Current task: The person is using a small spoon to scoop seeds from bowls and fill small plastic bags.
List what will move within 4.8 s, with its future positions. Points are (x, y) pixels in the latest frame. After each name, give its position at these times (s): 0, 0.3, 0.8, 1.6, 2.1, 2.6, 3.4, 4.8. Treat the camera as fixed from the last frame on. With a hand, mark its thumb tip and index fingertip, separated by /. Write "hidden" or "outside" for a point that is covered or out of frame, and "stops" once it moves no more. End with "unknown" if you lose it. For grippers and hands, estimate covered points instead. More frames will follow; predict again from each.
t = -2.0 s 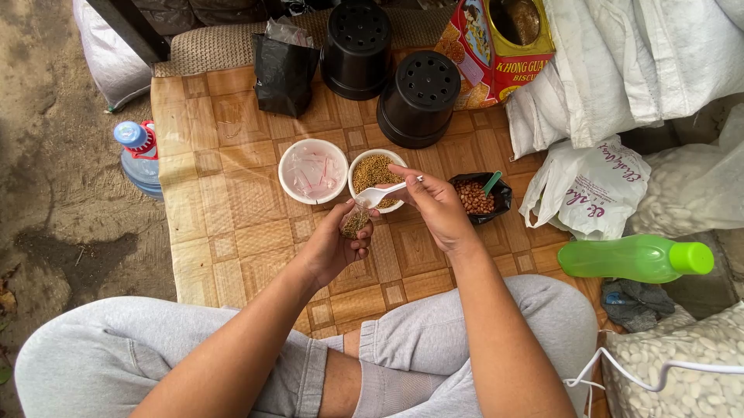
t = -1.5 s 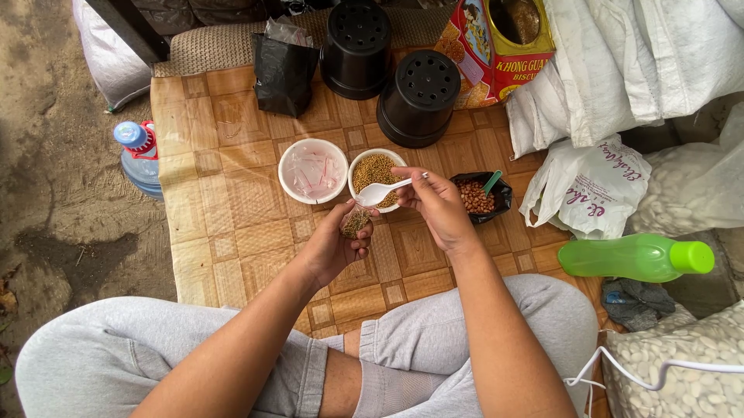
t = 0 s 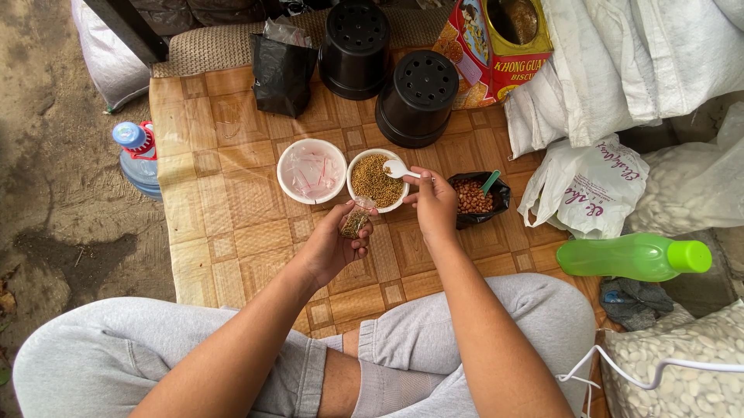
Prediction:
small white plastic spoon: (405, 173) (400, 175) (386, 191) (383, 194) (385, 195) (410, 171) (401, 178) (392, 190)
right hand: (429, 173)/(413, 168) (431, 167)/(412, 168) (416, 170)/(397, 180) (405, 179)/(388, 173) (403, 178)/(387, 176) (428, 166)/(414, 164) (416, 174)/(401, 174) (418, 170)/(399, 180)

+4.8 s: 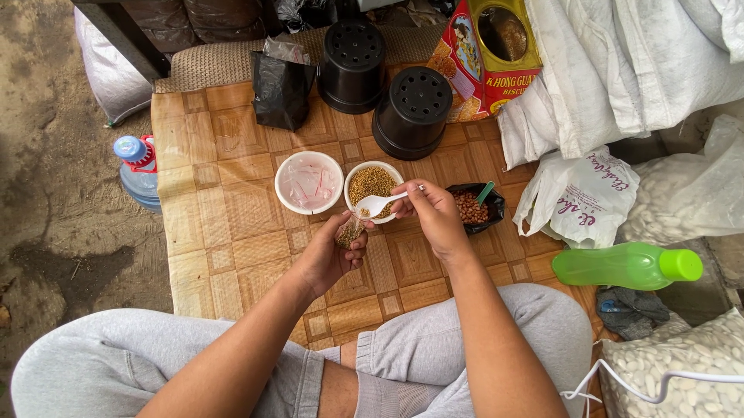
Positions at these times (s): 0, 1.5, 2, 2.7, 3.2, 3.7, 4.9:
small white plastic spoon: (386, 201) (397, 187) (387, 192) (399, 188) (386, 199) (377, 204) (402, 195)
right hand: (411, 182)/(393, 190) (419, 181)/(405, 180) (411, 191)/(396, 187) (425, 185)/(409, 183) (414, 179)/(395, 188) (402, 184)/(380, 180) (417, 184)/(403, 188)

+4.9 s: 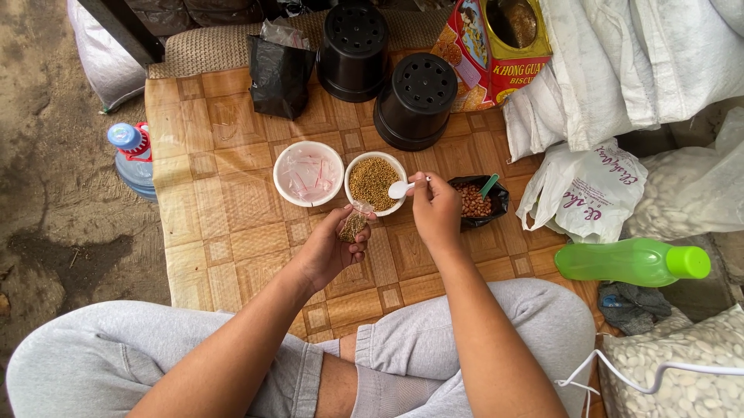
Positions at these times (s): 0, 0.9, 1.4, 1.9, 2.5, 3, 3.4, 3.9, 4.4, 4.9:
small white plastic spoon: (407, 187) (391, 190) (383, 199) (398, 185) (401, 190) (406, 182) (407, 179) (389, 192) (383, 197) (381, 197)
right hand: (422, 175)/(408, 180) (424, 169)/(403, 179) (409, 182)/(386, 179) (428, 168)/(405, 171) (414, 181)/(402, 185) (427, 177)/(411, 174) (436, 175)/(418, 173) (422, 170)/(398, 180) (411, 178)/(391, 169) (408, 178)/(388, 169)

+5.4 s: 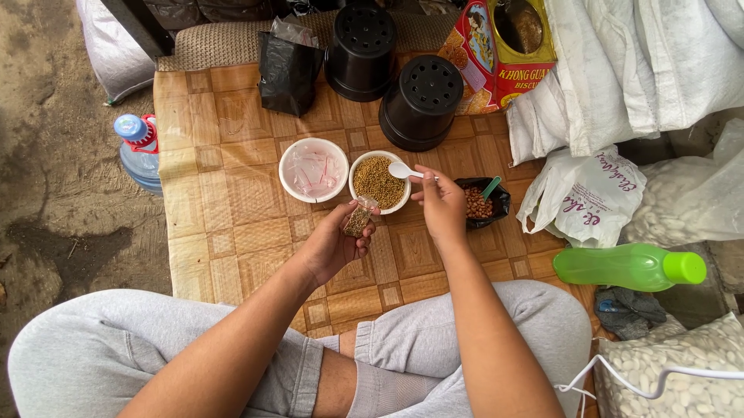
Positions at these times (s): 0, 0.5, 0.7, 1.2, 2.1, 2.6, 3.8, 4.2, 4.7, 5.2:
small white plastic spoon: (409, 173) (399, 177) (405, 174) (404, 179) (397, 184) (387, 190) (406, 181) stops
small clear bag of seeds: (358, 218) (357, 217) (358, 217) (359, 214) (356, 215) (357, 216) (362, 223) (388, 212) (378, 249) (379, 250)
left hand: (352, 198)/(378, 212) (351, 196)/(374, 212) (352, 196)/(377, 210) (351, 191)/(380, 207) (348, 191)/(377, 208) (351, 189)/(371, 215) (357, 197)/(374, 218) (325, 195)/(351, 227) (390, 264)/(380, 263) (379, 281)/(381, 260)
right hand: (430, 173)/(416, 167) (416, 181)/(403, 173) (430, 175)/(415, 168) (425, 176)/(411, 173) (428, 169)/(406, 175) (416, 175)/(395, 168) (376, 226)/(369, 219) (392, 224)/(389, 224) (393, 249)/(383, 252) (395, 248)/(388, 249)

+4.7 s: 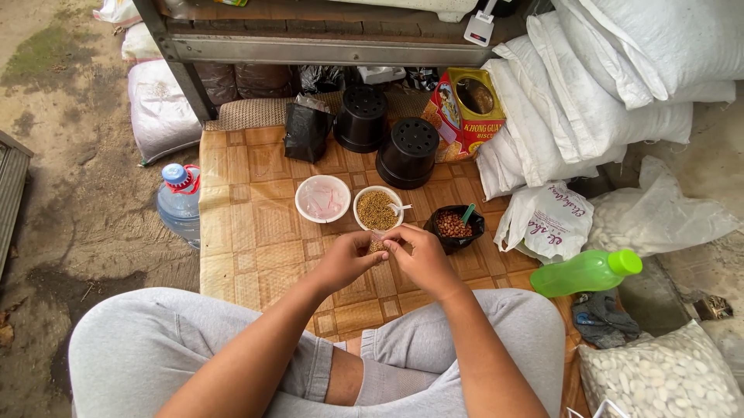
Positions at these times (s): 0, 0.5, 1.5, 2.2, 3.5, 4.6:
small clear bag of seeds: (377, 245) (377, 246) (352, 240) (310, 237) (324, 243) (326, 251)
left hand: (385, 259)/(378, 258) (376, 275)/(378, 257) (352, 242)/(350, 242) (302, 237)/(301, 235) (320, 246)/(317, 247) (318, 254)/(316, 252)
right hand: (389, 244)/(381, 245) (390, 241)/(384, 241) (354, 245)/(354, 234) (353, 237)/(351, 239) (330, 243)/(332, 244) (330, 251)/(332, 253)

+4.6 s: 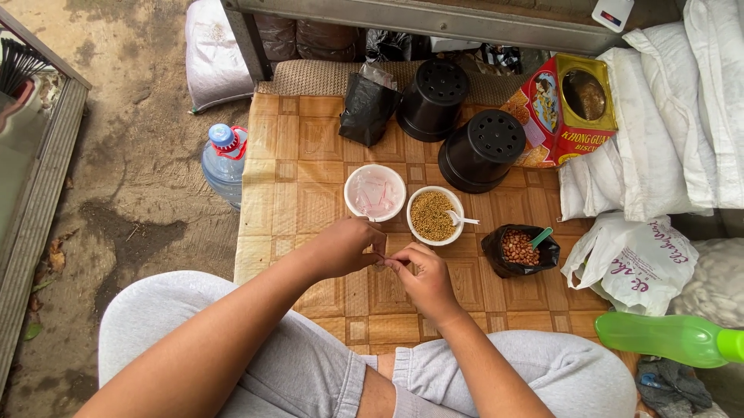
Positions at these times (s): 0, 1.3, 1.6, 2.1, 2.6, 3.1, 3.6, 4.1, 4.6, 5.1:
small clear bag of seeds: (381, 260) (338, 257) (314, 217) (340, 226) (320, 221) (316, 223) (317, 226) (318, 227) (315, 224) (326, 194)
black plastic plant pot: (434, 100) (434, 100) (434, 100) (434, 100) (434, 100) (434, 100) (431, 106) (413, 125) stops
left hand: (372, 261)/(370, 258) (342, 252)/(345, 245) (312, 209)/(315, 204) (341, 216)/(340, 211) (320, 209)/(318, 209) (312, 208)/(316, 211) (312, 211)/(315, 213) (312, 214)/(316, 215) (310, 211)/(314, 211) (322, 189)/(322, 188)
right hand: (386, 262)/(388, 264) (393, 257)/(388, 245) (390, 259)/(384, 249) (410, 183)/(410, 173) (382, 114)/(402, 97) (378, 109)/(384, 90) (430, 89)/(457, 76) (418, 113)/(446, 86) (472, 138)/(517, 111) (413, 181)/(405, 176)

